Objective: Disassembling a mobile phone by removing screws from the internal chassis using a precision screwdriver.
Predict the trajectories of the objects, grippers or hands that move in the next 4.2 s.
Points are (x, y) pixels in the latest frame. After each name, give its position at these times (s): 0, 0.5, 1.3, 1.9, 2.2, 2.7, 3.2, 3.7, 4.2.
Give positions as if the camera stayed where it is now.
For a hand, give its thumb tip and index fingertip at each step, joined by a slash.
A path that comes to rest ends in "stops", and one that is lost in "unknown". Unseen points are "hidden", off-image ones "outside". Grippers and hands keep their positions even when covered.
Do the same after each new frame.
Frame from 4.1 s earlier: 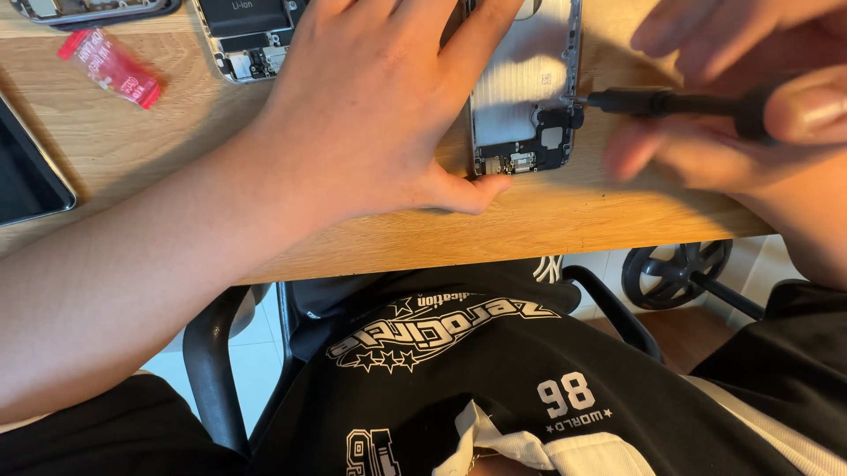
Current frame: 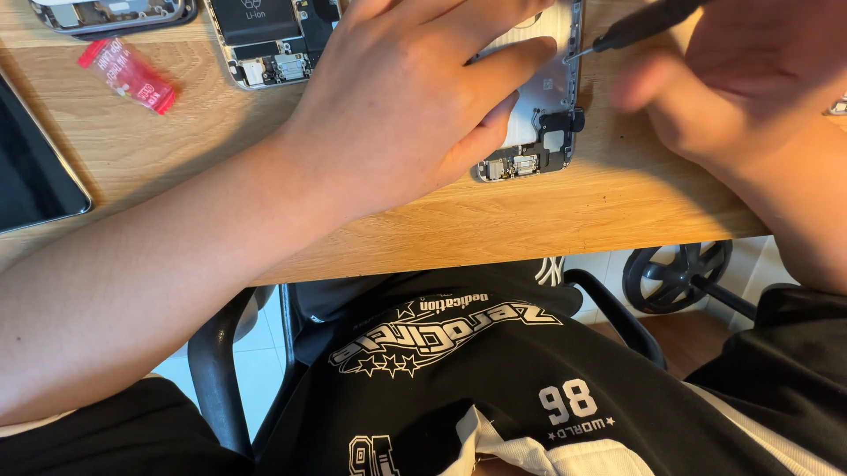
black precision screwdriver: hidden hidden (660, 58) (662, 71) (662, 87) (670, 87) (668, 105) (679, 97) (675, 101)
left hand: (503, 87)/(541, 58) (549, 98)/(523, 63) (475, 73)/(465, 69) (494, 80)/(489, 85) (486, 78)/(487, 81) (485, 80)/(501, 75) (485, 74)/(512, 64) (498, 80)/(516, 62) (491, 79)/(519, 59)

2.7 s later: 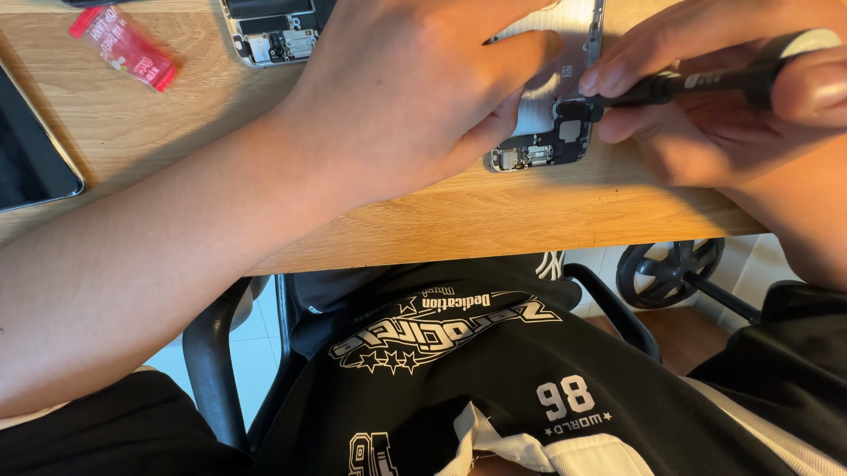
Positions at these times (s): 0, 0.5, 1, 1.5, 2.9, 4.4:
black precision screwdriver: (691, 83) (690, 101) (705, 94) (698, 98) (722, 22) (707, 110)
left hand: (501, 71)/(518, 66) (501, 64)/(531, 55) (515, 71)/(534, 53) (508, 70)/(538, 50) (533, 45)/(520, 47) (516, 109)/(539, 87)
right hand: (595, 114)/(616, 78) (647, 137)/(664, 69) (676, 103)/(794, 98) (644, 113)/(794, 107) (691, 49)/(636, 56) (672, 134)/(795, 120)

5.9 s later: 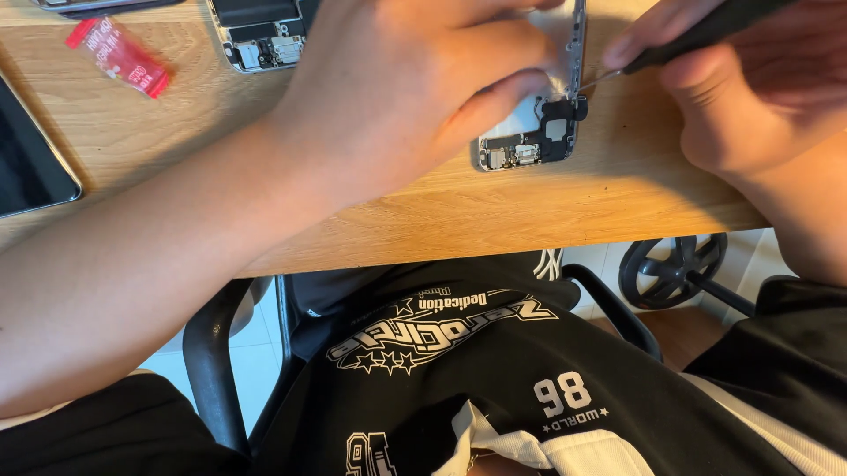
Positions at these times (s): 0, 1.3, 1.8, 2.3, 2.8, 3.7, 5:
black precision screwdriver: (701, 32) (703, 90) (692, 83) (701, 94) (699, 92) (700, 94) (677, 70)
left hand: (543, 68)/(531, 63) (491, 93)/(513, 83) (482, 74)/(491, 82) (486, 82)/(501, 73) (489, 85)/(508, 74) (489, 85)/(509, 70) (483, 34)/(445, 60)
right hand: (674, 47)/(637, 58) (643, 129)/(793, 79) (611, 114)/(686, 71) (653, 101)/(691, 119) (646, 135)/(786, 92) (655, 124)/(789, 94) (575, 102)/(568, 113)

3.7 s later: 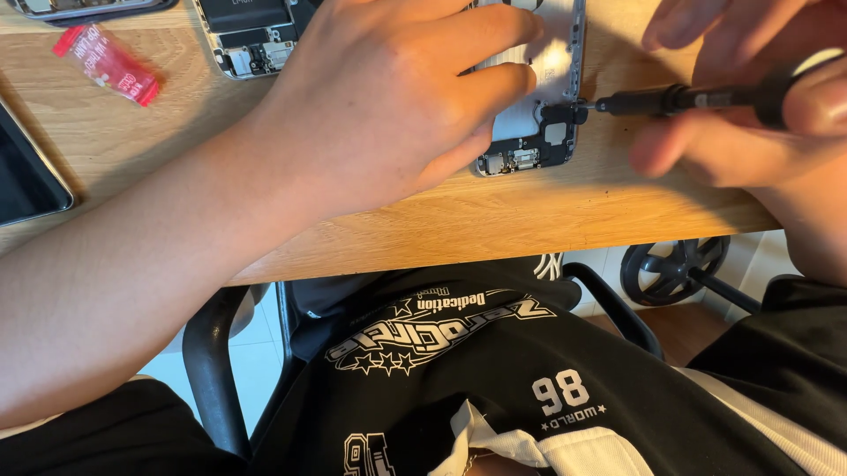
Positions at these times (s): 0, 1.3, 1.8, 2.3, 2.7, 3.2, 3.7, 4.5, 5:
black precision screwdriver: (701, 98) (679, 68) (645, 116) (633, 140) (635, 132) (624, 178) (637, 157) (619, 170) (675, 71)
left hand: (486, 87)/(506, 73) (480, 37)/(440, 64) (491, 87)/(484, 81) (486, 66)/(466, 96) (480, 63)/(454, 91) (507, 76)/(463, 93) unknown
right hand: (655, 127)/(793, 100) (574, 101)/(567, 112) (576, 155)/(568, 114) (618, 171)/(563, 135) (597, 175)/(576, 135) (689, 224)/(595, 152) (704, 194)/(617, 131) (703, 202)/(581, 139) (597, 114)/(590, 95)

